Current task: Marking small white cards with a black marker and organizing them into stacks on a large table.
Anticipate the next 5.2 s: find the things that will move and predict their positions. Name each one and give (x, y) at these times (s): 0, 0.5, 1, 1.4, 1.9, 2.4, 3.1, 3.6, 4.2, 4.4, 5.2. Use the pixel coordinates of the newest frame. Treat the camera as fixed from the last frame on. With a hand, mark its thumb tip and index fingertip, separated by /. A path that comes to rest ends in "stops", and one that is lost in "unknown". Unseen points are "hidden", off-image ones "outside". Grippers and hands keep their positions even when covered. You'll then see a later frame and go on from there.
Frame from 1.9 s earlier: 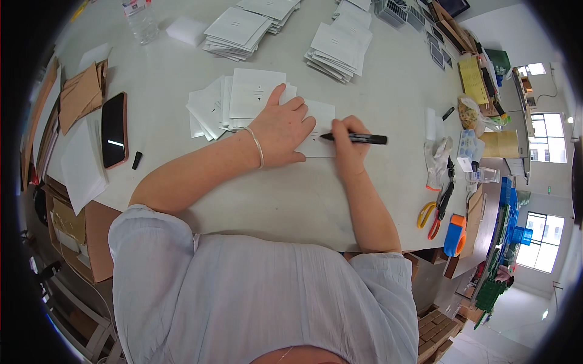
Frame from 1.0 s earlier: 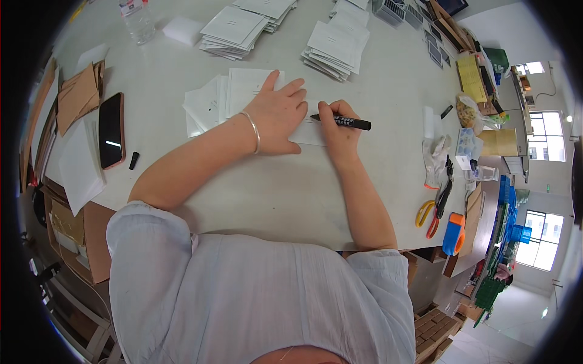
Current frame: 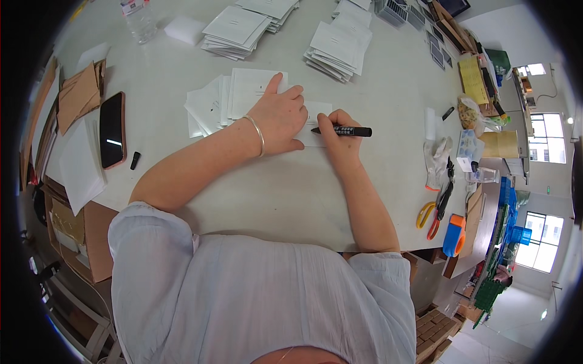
black marker: (343, 131) (343, 130) (377, 129) (376, 125) (375, 126) (376, 109) (359, 68) (353, 133) (364, 136) (361, 136) (356, 141)
stack of white cards: (333, 50) (333, 50) (333, 50) (333, 50) (333, 50) (333, 50) (333, 58) (321, 122) (322, 141) stops
small white card: (311, 124) (311, 124) (322, 140) (260, 94) (238, 87) (204, 96) stops
small white card: hidden hidden hidden hidden hidden hidden hidden (320, 115) (323, 140) stops
left hand: (300, 142)/(294, 114) (298, 141)/(294, 113) (297, 153)/(311, 121) (242, 116)/(250, 78) (272, 133)/(273, 113) (286, 99)/(279, 75) (322, 46)/(308, 46) (322, 130)/(311, 107) (314, 163)/(318, 105) (315, 167)/(320, 114) (318, 166)/(319, 116)
right hand: (319, 117)/(327, 128) (321, 116)/(329, 127) (369, 106)/(365, 119) (374, 103)/(368, 117) (373, 105)/(365, 116) (374, 85)/(366, 86) (355, 59)/(365, 56) (346, 123)/(356, 107) (350, 122)/(349, 113) (336, 122)/(341, 122) (330, 120)/(336, 131)

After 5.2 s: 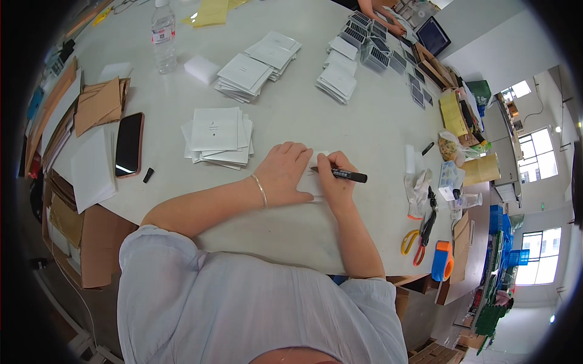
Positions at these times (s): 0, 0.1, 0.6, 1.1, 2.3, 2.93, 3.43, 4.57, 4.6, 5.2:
black marker: (341, 174) (344, 176) (343, 184) (340, 183) (338, 171) (342, 181) (359, 173) (340, 182) (340, 182) (357, 174)
small white card: hidden hidden hidden hidden (310, 176) (310, 176) (315, 207) (299, 238) (299, 238) hidden
small white card: hidden hidden hidden hidden hidden hidden (311, 174) (311, 174) (311, 174) (311, 223)
right hand: (318, 156)/(323, 166) (322, 158)/(327, 169) (320, 166)/(327, 178) (319, 165)/(326, 177) (318, 155)/(324, 166) (319, 166)/(326, 177) (339, 155)/(344, 171) (318, 167)/(325, 178) (318, 167)/(325, 178) (341, 155)/(344, 170)

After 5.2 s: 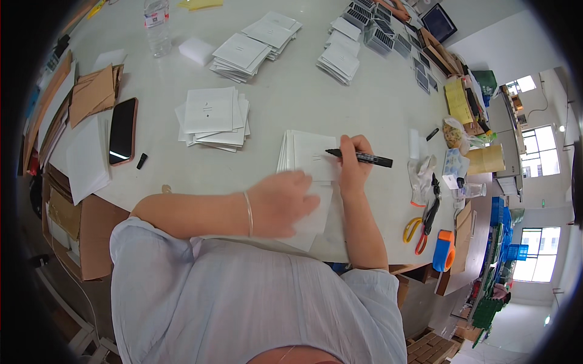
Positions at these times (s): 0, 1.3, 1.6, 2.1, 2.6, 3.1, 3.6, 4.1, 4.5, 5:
black marker: (360, 157) (345, 165) (345, 164) (358, 159) (338, 161) (342, 166) (338, 168) (351, 159) (338, 157) (340, 164)
small white card: (310, 208) (299, 224) (299, 224) hidden hidden hidden hidden hidden hidden hidden
small white card: (313, 157) (313, 157) (313, 157) (311, 207) (303, 220) (303, 220) (303, 220) hidden hidden hidden
small white card: hidden hidden hidden (308, 157) (308, 157) (308, 157) (308, 157) (306, 218) stops
left hand: (291, 225)/(299, 201) (298, 183)/(299, 150) (297, 182)/(299, 150) (290, 227)/(299, 200) (296, 184)/(300, 151) (297, 182)/(298, 151) (298, 182)/(299, 151) (290, 233)/(299, 209) (301, 178)/(298, 152) (297, 179)/(295, 152)
right hand: (343, 138)/(345, 153) (321, 149)/(328, 160) (323, 147)/(329, 160) (342, 139)/(345, 153) (316, 143)/(322, 153) (319, 149)/(327, 161) (316, 151)/(324, 163) (333, 140)/(337, 155) (315, 140)/(321, 150) (317, 148)/(324, 160)

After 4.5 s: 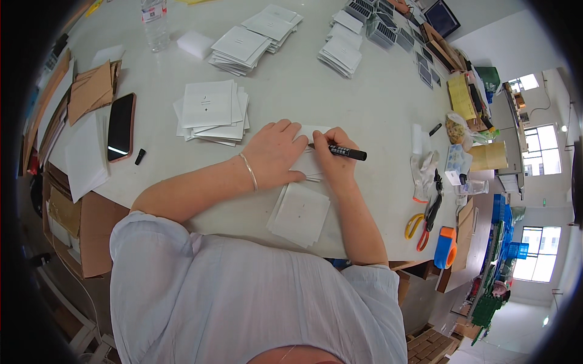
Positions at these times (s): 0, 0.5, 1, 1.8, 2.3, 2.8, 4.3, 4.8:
black marker: (339, 151) (341, 158) (339, 158) (341, 147) (344, 154) (341, 156) (340, 156) (362, 150)
small white card: hidden hidden hidden hidden hidden hidden (307, 151) (312, 181)
left hand: (301, 172)/(298, 145) (298, 173)/(296, 146) (296, 176)/(296, 145) (300, 173)/(302, 141) (299, 172)/(302, 141) (300, 173)/(302, 141) (299, 171)/(299, 140) (296, 205)/(301, 173)
right hand: (315, 134)/(322, 144) (317, 142)/(325, 154) (317, 142)/(325, 154) (320, 129)/(325, 140) (321, 138)/(329, 150) (319, 140)/(327, 152) (316, 140)/(323, 151) (345, 129)/(347, 144)

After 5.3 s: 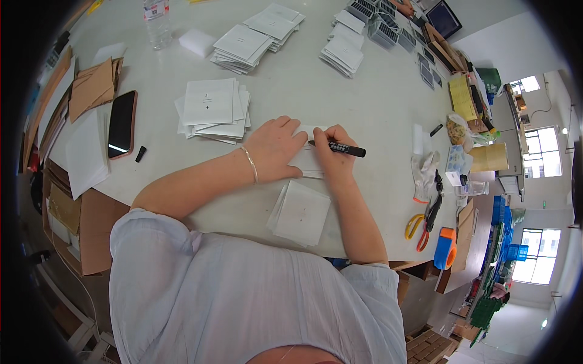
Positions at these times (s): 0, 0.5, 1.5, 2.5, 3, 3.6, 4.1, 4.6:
black marker: (338, 147) (340, 155) (341, 147) (337, 156) (355, 151) (337, 147) (338, 156) (361, 154)
small white card: hidden hidden hidden (306, 150) (308, 190) (302, 207) stops
left hand: (296, 174)/(296, 141) (297, 169)/(297, 141) (295, 198)/(301, 169) (294, 172)/(295, 142) (290, 205)/(298, 177) (296, 171)/(299, 142) (296, 172)/(297, 142) (293, 182)/(299, 150)
right hand: (316, 130)/(321, 140) (316, 139)/(324, 150) (320, 131)/(326, 143) (314, 141)/(320, 151) (338, 130)/(341, 146) (317, 132)/(323, 144) (315, 141)/(323, 152) (341, 133)/(344, 147)

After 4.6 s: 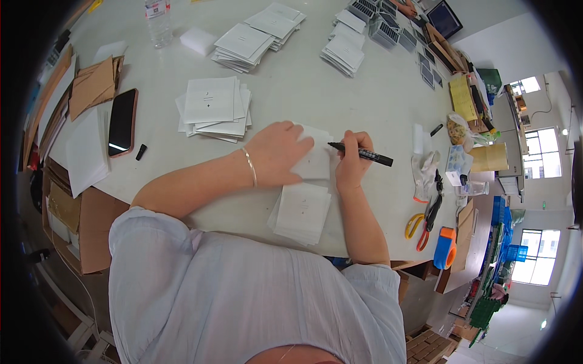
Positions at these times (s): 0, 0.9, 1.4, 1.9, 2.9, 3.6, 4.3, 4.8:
black marker: (362, 154) (337, 151) (337, 156) (358, 151) (342, 155) (353, 154) (334, 148) (337, 154)
small white card: (312, 157) (300, 220) (300, 220) (300, 220) hidden hidden hidden hidden
small white card: hidden (307, 149) (307, 149) (309, 179) (305, 210) (305, 210) hidden hidden
right hand: (342, 133)/(345, 146) (314, 136)/(321, 147) (314, 140)/(321, 151) (342, 131)/(343, 145) (319, 138)/(327, 150) (332, 136)/(337, 149) (313, 133)/(320, 144) (313, 140)/(321, 150)

